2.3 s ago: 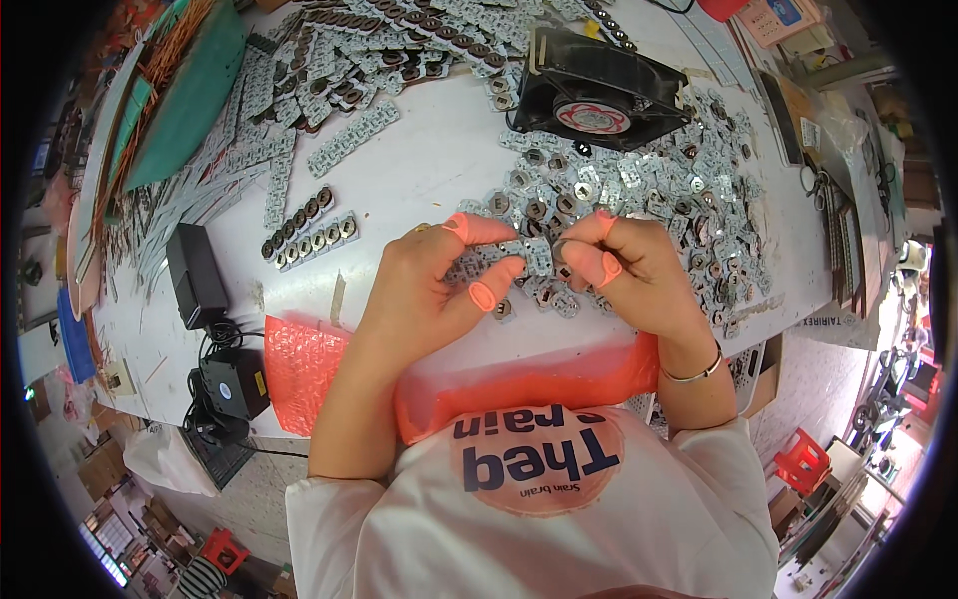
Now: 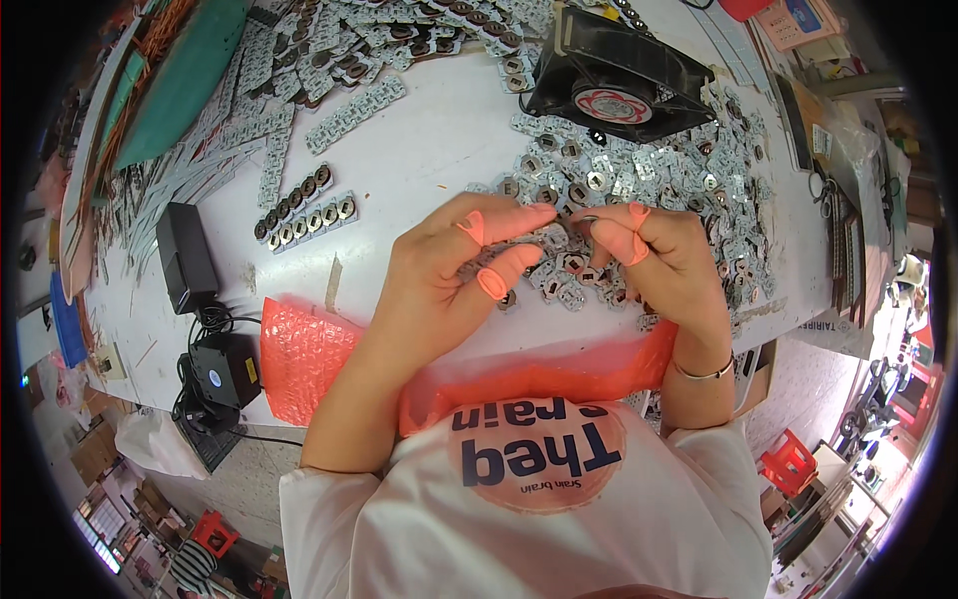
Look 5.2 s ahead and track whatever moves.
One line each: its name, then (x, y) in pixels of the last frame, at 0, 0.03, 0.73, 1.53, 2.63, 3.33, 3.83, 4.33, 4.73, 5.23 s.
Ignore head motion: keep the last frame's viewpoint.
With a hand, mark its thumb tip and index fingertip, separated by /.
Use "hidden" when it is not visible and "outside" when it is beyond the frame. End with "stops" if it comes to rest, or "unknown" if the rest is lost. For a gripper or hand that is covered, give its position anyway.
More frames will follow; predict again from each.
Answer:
strip of small grey circuit boards: (512, 249) (513, 250) (521, 271) (552, 257) (521, 247) (532, 258) (534, 255) (553, 247) (541, 240) (534, 245)
left hand: (531, 253)/(533, 216) (531, 258)/(533, 221) (536, 279)/(528, 248) (539, 259)/(541, 237) (531, 257)/(537, 230) (546, 269)/(539, 237) (539, 258)/(537, 237) (544, 252)/(541, 231) (542, 248)/(545, 226) (541, 253)/(540, 221)
right hand: (596, 232)/(584, 225) (596, 232)/(584, 228) (574, 268)/(570, 274) (575, 259)/(591, 267) (601, 236)/(593, 223) (591, 252)/(588, 271) (583, 241)/(596, 249) (588, 241)/(590, 259) (582, 235)/(584, 248) (580, 250)/(571, 249)

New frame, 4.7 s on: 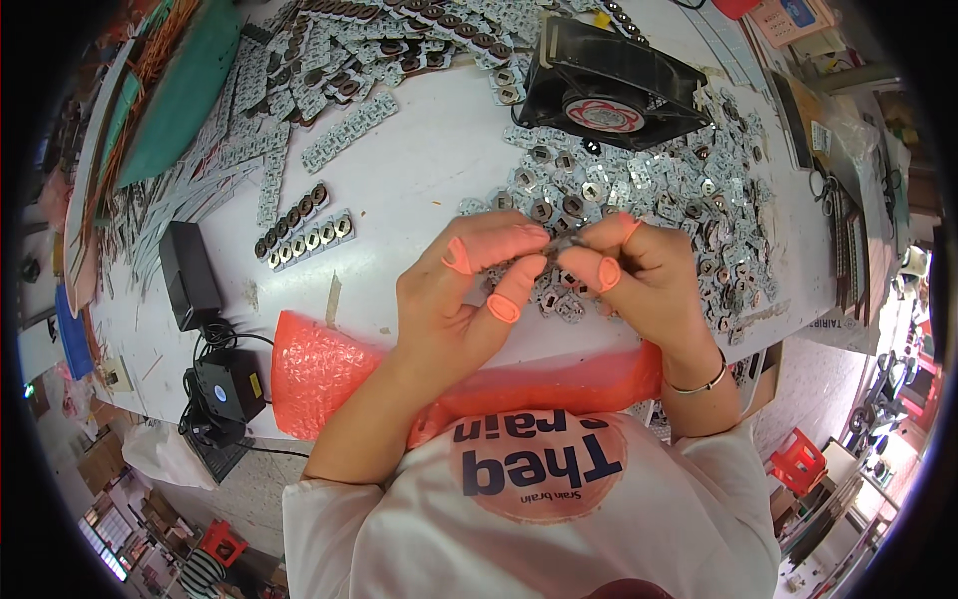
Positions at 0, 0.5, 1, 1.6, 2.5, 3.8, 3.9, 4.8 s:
strip of small grey circuit boards: (536, 255) (530, 260) (538, 261) (558, 258) (562, 249) (542, 266) (544, 271) (560, 256)
right hand: (578, 249)/(581, 261) (576, 263)/(567, 262) (585, 252)/(587, 276) (579, 256)/(590, 280) (571, 253)/(578, 269) (569, 265)/(562, 261) (570, 268)/(569, 273) (583, 245)/(579, 262)

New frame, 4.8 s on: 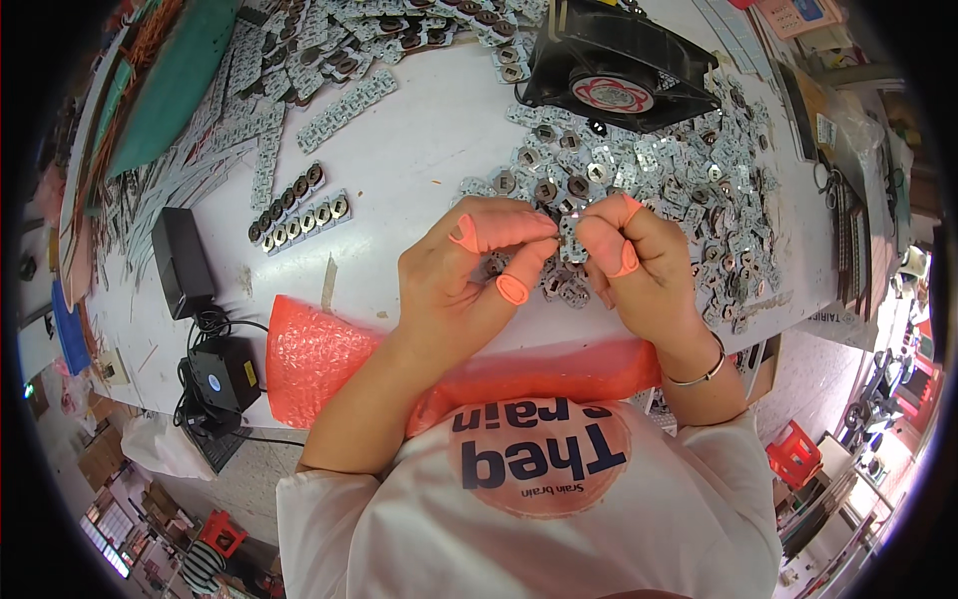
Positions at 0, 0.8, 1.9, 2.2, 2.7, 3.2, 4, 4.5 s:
strip of small grey circuit boards: (564, 237) (555, 237) (586, 223) hidden hidden hidden hidden hidden
strip of small grey circuit boards: (307, 222) (307, 222) (307, 222) (307, 222) (361, 217) (517, 243) (542, 239) (520, 257)
left hand: (538, 249)/(540, 227) (542, 252)/(550, 212) (569, 252)/(567, 223) (463, 231)/(466, 200) (366, 234)/(366, 212) (497, 229)/(517, 208) (539, 246)/(537, 220) (551, 273)/(540, 254)
right hand: (588, 226)/(584, 243) (578, 232)/(571, 235) (606, 205)/(596, 223) (653, 181)/(638, 186) (609, 198)/(599, 199) (588, 219)/(575, 223) (568, 246)/(566, 244) (589, 236)/(580, 247)

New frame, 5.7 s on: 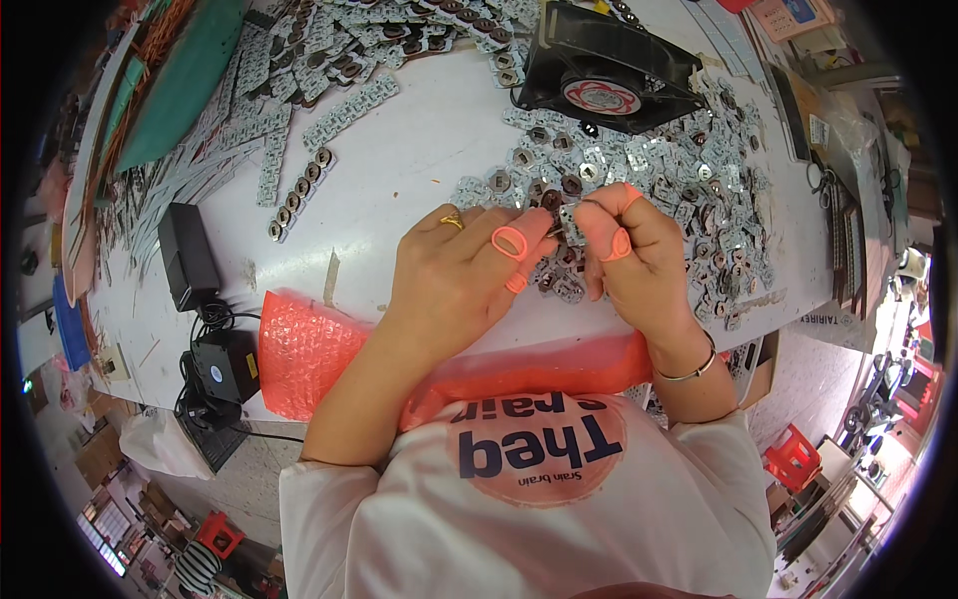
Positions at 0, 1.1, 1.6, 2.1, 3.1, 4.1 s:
strip of small grey circuit boards: (551, 235) (516, 253) (522, 249) (540, 243) (509, 249) (507, 222)
left hand: (536, 243)/(534, 222) (529, 270)/(522, 241) (532, 251)/(531, 229) (534, 246)/(537, 225) (531, 271)/(521, 242) (513, 232)/(522, 195)
right hand: (582, 215)/(580, 225) (574, 258)/(578, 257) (578, 231)/(588, 247) (583, 222)/(586, 242) (588, 240)/(572, 249) (597, 217)/(582, 207)

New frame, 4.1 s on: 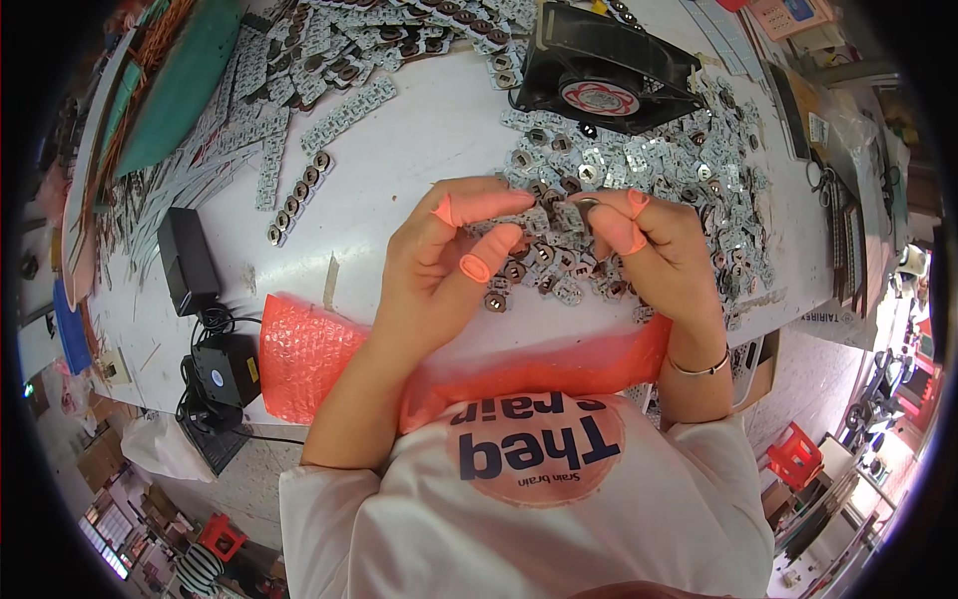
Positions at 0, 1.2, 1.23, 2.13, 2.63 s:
strip of small grey circuit boards: (506, 225) (538, 244) (538, 244) (529, 237) (541, 236)
left hand: (512, 234)/(521, 197) (525, 256)/(527, 232) (526, 256)/(527, 232) (522, 251)/(520, 213) (530, 255)/(527, 223)
right hand: (596, 218)/(581, 208) (579, 231)/(577, 242) (578, 233)/(575, 244) (603, 223)/(591, 219) (584, 233)/(576, 222)

